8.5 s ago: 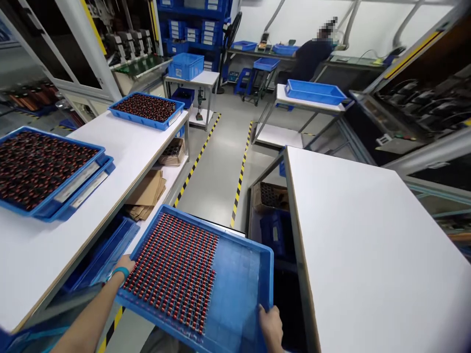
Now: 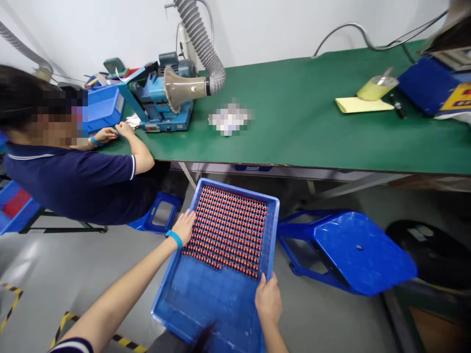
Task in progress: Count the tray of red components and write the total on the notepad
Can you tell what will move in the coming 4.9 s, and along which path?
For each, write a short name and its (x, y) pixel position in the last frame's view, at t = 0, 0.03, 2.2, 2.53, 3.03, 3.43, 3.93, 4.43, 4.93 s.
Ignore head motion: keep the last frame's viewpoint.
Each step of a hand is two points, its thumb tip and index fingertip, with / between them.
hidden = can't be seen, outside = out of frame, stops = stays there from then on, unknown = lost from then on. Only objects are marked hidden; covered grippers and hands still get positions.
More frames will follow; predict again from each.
left hand: (190, 229)/(196, 215) (190, 224)/(196, 211) (204, 222)/(203, 212) (202, 223)/(200, 214) (198, 235)/(198, 224) (199, 237)/(197, 226) (195, 244)/(196, 232) (190, 255)/(192, 245) (184, 256)/(188, 248)
right hand: (265, 274)/(272, 273) (265, 274)/(271, 273) (267, 277)/(272, 282) (266, 277)/(271, 283) (267, 278)/(272, 284) (266, 278)/(272, 284) stops

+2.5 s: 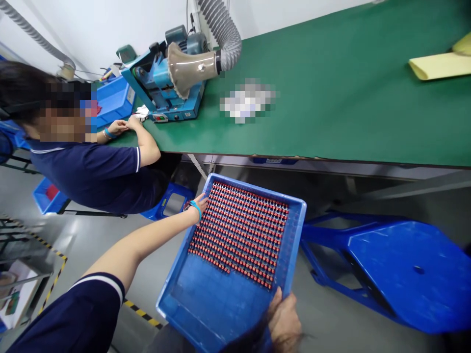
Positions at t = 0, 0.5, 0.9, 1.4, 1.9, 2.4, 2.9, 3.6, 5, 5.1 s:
left hand: (208, 220)/(208, 209) (204, 232)/(205, 220) (205, 234)/(204, 222) (200, 240)/(202, 228) (194, 251)/(197, 241) (188, 251)/(193, 243) (186, 254)/(191, 245) (190, 280)/(190, 258) (208, 199)/(212, 190) (209, 195)/(213, 189)
right hand: (276, 288)/(283, 294) (278, 289)/(284, 296) (277, 289)/(283, 296) (277, 290)/(283, 297) (277, 289)/(282, 297) (275, 286)/(280, 294) (275, 286)/(278, 292) outside/(239, 334) (269, 301)/(269, 307) (269, 301)/(269, 307)

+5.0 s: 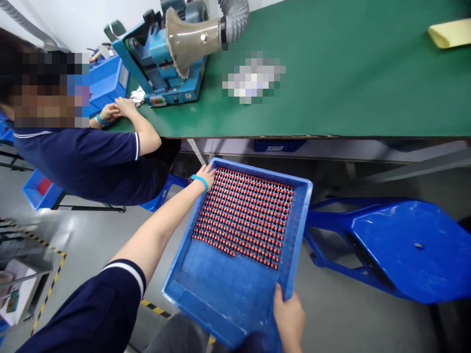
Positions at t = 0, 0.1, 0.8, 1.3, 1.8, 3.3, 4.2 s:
left hand: (213, 186)/(216, 177) (213, 182)/(217, 176) (210, 191)/(211, 185) (206, 199)/(208, 194) (202, 208)/(204, 204) (196, 225)/(198, 219) (191, 236)/(193, 232)

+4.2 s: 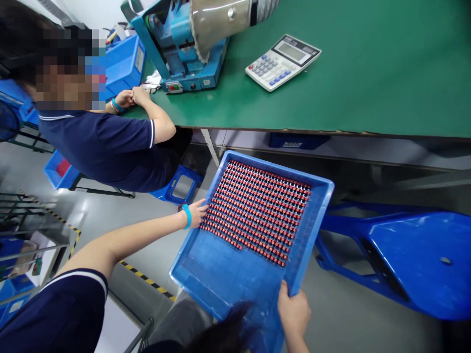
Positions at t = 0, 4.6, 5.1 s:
white desktop calculator: (283, 63) (283, 65) (277, 97)
right hand: (285, 280)/(285, 287) (271, 77)/(290, 67) unknown

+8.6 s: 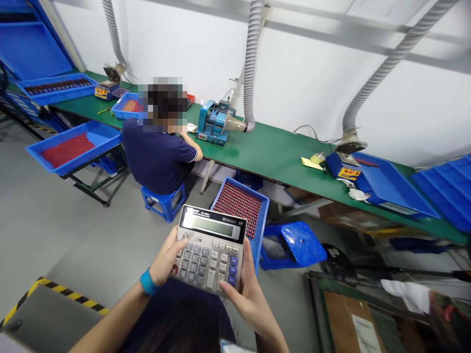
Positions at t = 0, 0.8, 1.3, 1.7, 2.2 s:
white desktop calculator: (208, 251) (179, 267) (193, 256) (210, 246) (216, 237)
left hand: (186, 236)/(191, 227) (170, 245)/(169, 245) (187, 236)/(177, 237) (202, 227)/(194, 230) (205, 220)/(202, 224)
right hand: (225, 279)/(247, 241) (220, 259)/(224, 256) (236, 259)/(238, 261) (246, 242)/(249, 240) (242, 238)/(243, 235)

